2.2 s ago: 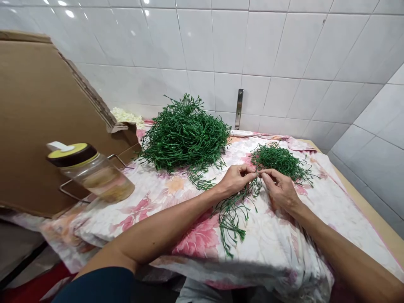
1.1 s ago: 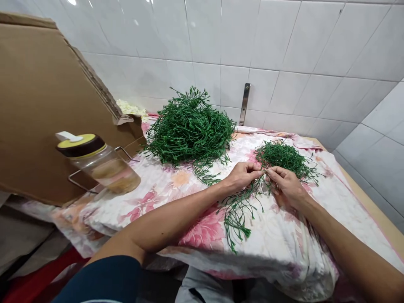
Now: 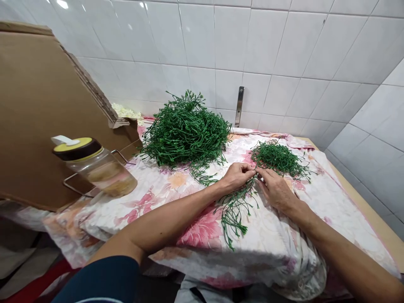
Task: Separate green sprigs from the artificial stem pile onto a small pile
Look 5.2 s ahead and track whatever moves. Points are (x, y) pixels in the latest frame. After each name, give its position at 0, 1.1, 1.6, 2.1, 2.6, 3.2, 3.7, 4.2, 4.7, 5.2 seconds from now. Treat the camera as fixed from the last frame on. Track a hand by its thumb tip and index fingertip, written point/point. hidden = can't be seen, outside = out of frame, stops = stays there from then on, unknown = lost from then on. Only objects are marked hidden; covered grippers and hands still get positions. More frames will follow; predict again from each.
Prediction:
left hand: (256, 173)/(255, 176) (258, 173)/(254, 177) (260, 173)/(256, 177) (257, 176)/(260, 174) (259, 177)/(262, 176) (259, 176)/(263, 175) (262, 179)/(265, 175) (260, 178)/(264, 174) (260, 175)/(263, 173) (258, 171)/(258, 174)
right hand: (259, 181)/(253, 172) (257, 178)/(255, 172) (258, 179)/(255, 172) (260, 179)/(258, 171) (265, 174)/(262, 170) (262, 174)/(261, 172) (264, 175)/(262, 171) (264, 175)/(261, 173) (266, 171)/(267, 171) (264, 168)/(265, 172)

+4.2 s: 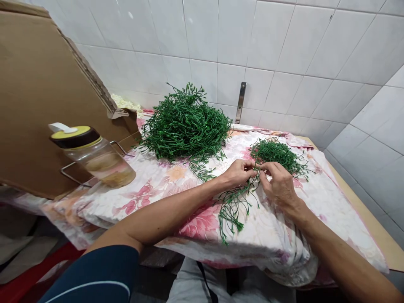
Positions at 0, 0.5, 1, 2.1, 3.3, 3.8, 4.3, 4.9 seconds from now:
branched green artificial stem: (235, 202) (237, 201) (235, 200) (233, 200) (232, 193) (231, 195) stops
left hand: (258, 175)/(263, 170) (258, 172)/(261, 169) (257, 167)/(257, 170) (253, 169)/(253, 170) (258, 166)/(257, 161) (261, 167)/(254, 165) (262, 170)/(256, 169) (262, 167)/(254, 170)
right hand: (263, 172)/(260, 170) (265, 168)/(265, 168) (263, 165)/(264, 168) (258, 169)/(260, 175) (290, 156)/(289, 152) (259, 169)/(260, 166) (263, 167)/(260, 167) (265, 168)/(262, 169)

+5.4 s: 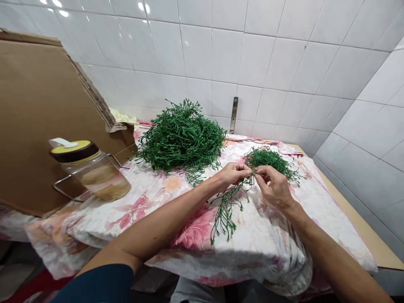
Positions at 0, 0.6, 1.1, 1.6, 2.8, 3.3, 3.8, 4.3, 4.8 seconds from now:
left hand: (256, 173)/(249, 176) (258, 176)/(249, 180) (258, 179)/(250, 182) (255, 179)/(248, 181) (256, 174)/(249, 178) (254, 174)/(248, 179) (252, 174)/(246, 179) (248, 165)/(244, 167) (252, 169)/(247, 167)
right hand: (257, 175)/(257, 176) (254, 179)/(258, 178) (257, 179)/(260, 185) (253, 177)/(255, 182) (251, 178)/(254, 182) (253, 176)/(255, 182) (250, 180)/(251, 185) (261, 169)/(260, 171) (270, 167)/(269, 161)

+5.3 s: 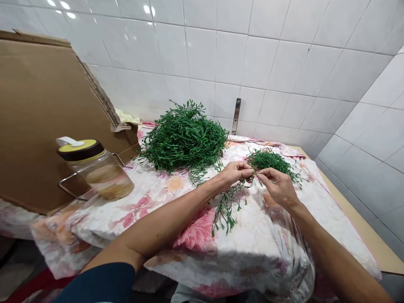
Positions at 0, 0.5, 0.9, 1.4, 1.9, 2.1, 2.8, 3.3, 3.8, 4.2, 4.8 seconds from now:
branched green artificial stem: (228, 199) (228, 202) (228, 202) (228, 202) (227, 203) (228, 204) (226, 208) (226, 198) (226, 198) (226, 199) (226, 202)
left hand: (258, 172)/(252, 175) (259, 173)/(251, 176) (259, 174)/(252, 175) (257, 177)/(253, 176) (255, 176)/(254, 179) (255, 176)/(253, 180) (252, 177)/(252, 179) (250, 166)/(246, 172) (253, 168)/(249, 172) (254, 170)/(248, 173) (260, 174)/(249, 174)
right hand: (258, 175)/(258, 177) (260, 172)/(261, 177) (257, 176)/(257, 178) (258, 175)/(258, 179) (255, 177)/(256, 181) (255, 177)/(256, 181) (253, 183)/(252, 186) (258, 175)/(256, 176) (258, 178)/(256, 175) (265, 171)/(263, 170) (253, 180)/(252, 177)

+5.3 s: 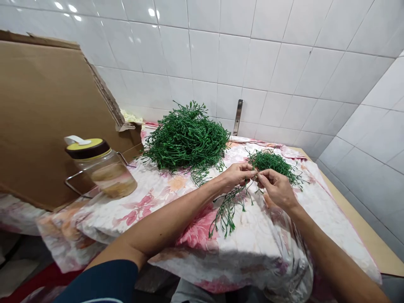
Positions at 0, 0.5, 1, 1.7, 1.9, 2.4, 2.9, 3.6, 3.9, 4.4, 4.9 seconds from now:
left hand: (260, 173)/(254, 176) (261, 173)/(252, 178) (261, 174)/(255, 179) (258, 175)/(252, 181) (260, 175)/(254, 179) (258, 174)/(250, 177) (256, 166)/(247, 172) (251, 167)/(244, 175) (255, 169)/(245, 177) stops
right hand: (259, 175)/(258, 179) (263, 175)/(262, 177) (260, 177)/(256, 173) (260, 179)/(258, 177) (260, 178)/(256, 175) (254, 177)/(254, 175) (253, 168)/(254, 171) (252, 171)/(249, 171) (254, 173)/(250, 175) (269, 163)/(267, 163) (258, 167)/(258, 166)

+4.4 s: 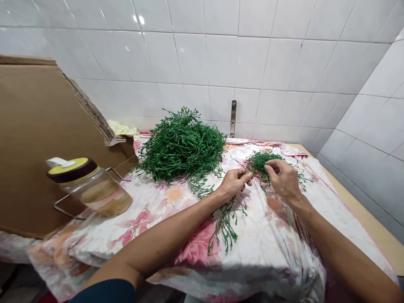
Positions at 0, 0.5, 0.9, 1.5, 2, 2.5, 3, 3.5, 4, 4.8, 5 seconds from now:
branched green artificial stem: (228, 215) (230, 212) (231, 211) (231, 210) (230, 209) (229, 212) (233, 203) (238, 198) (237, 190) (239, 187) (237, 187)
left hand: (255, 174)/(250, 183) (254, 172)/(247, 182) (255, 172)/(251, 179) (254, 174)/(253, 174) (251, 172)/(247, 177) (250, 170)/(249, 174) (248, 162)/(245, 172) (246, 163)/(243, 169) (243, 158)/(242, 162) (251, 170)/(250, 171) (250, 168)/(248, 170)
right hand: (268, 165)/(266, 165) (257, 170)/(257, 169) (251, 171)/(253, 175) (253, 172)/(256, 176) (250, 175)/(251, 181) (264, 170)/(264, 173) (259, 169)/(259, 168) (251, 182)/(248, 181) (255, 178)/(256, 178) (254, 174)/(258, 176) (254, 173)/(258, 177)

